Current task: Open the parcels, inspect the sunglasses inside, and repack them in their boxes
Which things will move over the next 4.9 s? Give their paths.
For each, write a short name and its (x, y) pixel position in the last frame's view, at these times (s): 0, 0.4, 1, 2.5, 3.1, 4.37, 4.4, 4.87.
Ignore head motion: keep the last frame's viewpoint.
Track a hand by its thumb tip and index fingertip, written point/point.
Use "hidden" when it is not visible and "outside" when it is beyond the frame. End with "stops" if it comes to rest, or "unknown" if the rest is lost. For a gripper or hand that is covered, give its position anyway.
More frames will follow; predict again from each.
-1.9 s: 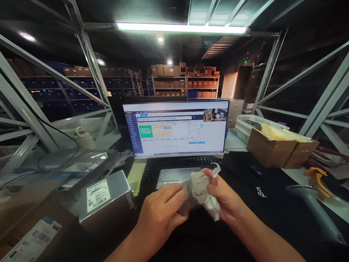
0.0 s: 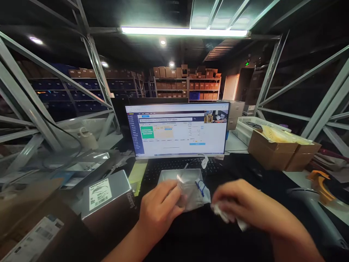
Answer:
clear-lens sunglasses: (188, 177) (191, 170) (162, 151) (193, 185) (181, 183) (226, 148) (226, 148) (234, 183)
white cleaning cloth: (226, 215) (231, 202) (235, 189) stops
gray drawstring pouch: (194, 195) (194, 195) (194, 195) (194, 195) (194, 195) (197, 170) (200, 179) (192, 210)
left hand: (181, 193)/(182, 190) (181, 191)/(182, 188) (158, 167)/(157, 170) (172, 192)/(178, 188) (162, 183)/(166, 186) (180, 164)/(189, 164) (183, 170)/(192, 171) (192, 221)/(187, 197)

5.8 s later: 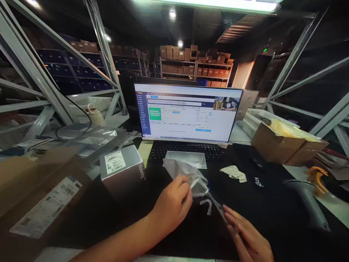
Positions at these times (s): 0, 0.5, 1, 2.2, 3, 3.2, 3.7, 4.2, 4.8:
clear-lens sunglasses: (215, 207) (211, 209) (212, 203) (204, 198) (200, 185) (197, 182) (194, 172) hidden hidden
gray drawstring pouch: (187, 175) (182, 172) (207, 187) (183, 177) (182, 174) (180, 173) (181, 169) (183, 169) (181, 177)
left hand: (189, 190)/(191, 197) (201, 184)/(200, 179) (211, 182)/(215, 187) (188, 192)/(185, 207) (188, 189)/(185, 204) (188, 189)/(185, 203) (186, 189)/(185, 202) (188, 193)/(187, 183) (196, 203)/(197, 212)
right hand: (231, 229)/(223, 215) (230, 226)/(221, 213) (228, 218)/(219, 205) (213, 211)/(208, 204) (212, 190)/(207, 189) (210, 187)/(204, 185) (204, 177)/(198, 180) (203, 173)/(194, 170) (205, 183)/(195, 182)

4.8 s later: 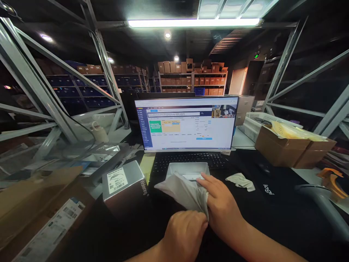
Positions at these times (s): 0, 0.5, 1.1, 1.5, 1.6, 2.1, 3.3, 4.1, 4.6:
gray drawstring pouch: (184, 192) (190, 186) (207, 202) (202, 183) (203, 185) (191, 194) (194, 211) (195, 209) (199, 204)
black zippered glasses case: hidden hidden hidden hidden hidden (188, 209) (188, 209) (185, 224) (202, 217)
left hand: (202, 220)/(204, 230) (202, 213)/(194, 223) outside (186, 188)/(187, 191) (183, 182)/(184, 185) (184, 181)/(185, 186) (201, 246)/(207, 237) (189, 233)/(185, 219) (193, 232)/(188, 198)
right hand: (210, 196)/(200, 196) (210, 188)/(203, 192) (242, 182)/(232, 170) (248, 154)/(244, 150) (249, 149)/(246, 147) (203, 202)/(190, 178) (209, 207)/(200, 204) (217, 225)/(206, 212) (231, 234)/(212, 209)

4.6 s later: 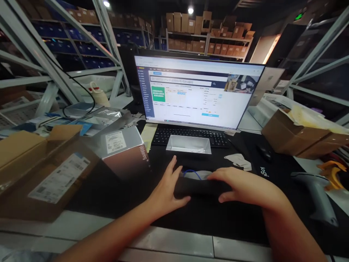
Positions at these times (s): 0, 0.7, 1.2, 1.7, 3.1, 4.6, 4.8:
gray drawstring pouch: (195, 175) hidden hidden hidden hidden (157, 191) (157, 194)
black zippered glasses case: (199, 187) (220, 174) (200, 177) (205, 180) (196, 197) (93, 234) (96, 231)
left hand: (186, 195)/(185, 168) (192, 184)/(195, 160) (169, 188)/(178, 162) (174, 198)/(190, 166) (163, 205)/(191, 172) (141, 239)/(142, 229) (140, 238)/(134, 232)
right hand: (221, 203)/(207, 180) (227, 195)/(222, 178) (207, 185)/(207, 180) (216, 188)/(223, 189) (211, 203)/(216, 200) outside outside

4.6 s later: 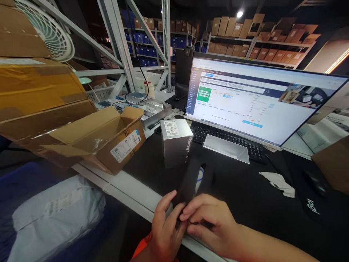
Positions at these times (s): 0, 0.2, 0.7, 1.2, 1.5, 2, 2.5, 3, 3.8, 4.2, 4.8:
gray drawstring pouch: (200, 178) (199, 181) (221, 178) (216, 183) (211, 191) (210, 194) (218, 211) (231, 223) (272, 204) (235, 192) (205, 183)
black zippered glasses case: (192, 188) (190, 188) (210, 193) (216, 196) (214, 185) (212, 187) (217, 196) (224, 204) (236, 202) (229, 191) (209, 193)
left hand: (179, 215)/(182, 206) (180, 213)/(177, 206) (202, 227)/(202, 179) (199, 201)/(213, 186) (207, 206)/(215, 207) (199, 209)/(209, 209) (205, 221)/(213, 225) (211, 226)/(223, 226) (218, 220)/(226, 215) (207, 208)/(218, 210) (198, 210)/(203, 200)
right hand: (189, 233)/(191, 233) (183, 237)/(182, 235) (226, 189)/(222, 191) (235, 205)/(234, 202) (226, 191)/(220, 182) (220, 208)/(216, 198) (239, 224)/(216, 204) (251, 230)/(228, 212) (277, 210)/(264, 195) (234, 198)/(235, 185) (211, 191)/(201, 184)

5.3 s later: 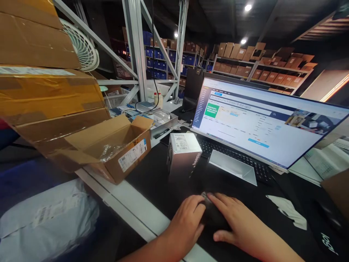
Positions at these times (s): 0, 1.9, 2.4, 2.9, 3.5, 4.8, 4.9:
gray drawstring pouch: (206, 197) hidden (216, 195) (219, 194) (222, 208) (222, 204) (222, 202)
black zippered glasses case: (212, 215) hidden (217, 199) (224, 206) (224, 221) (228, 220) (228, 220)
small plastic card packet: hidden hidden hidden (184, 86) (246, 199) (224, 210) (226, 208)
left hand: (195, 224)/(207, 211) (175, 113)/(173, 110) unknown

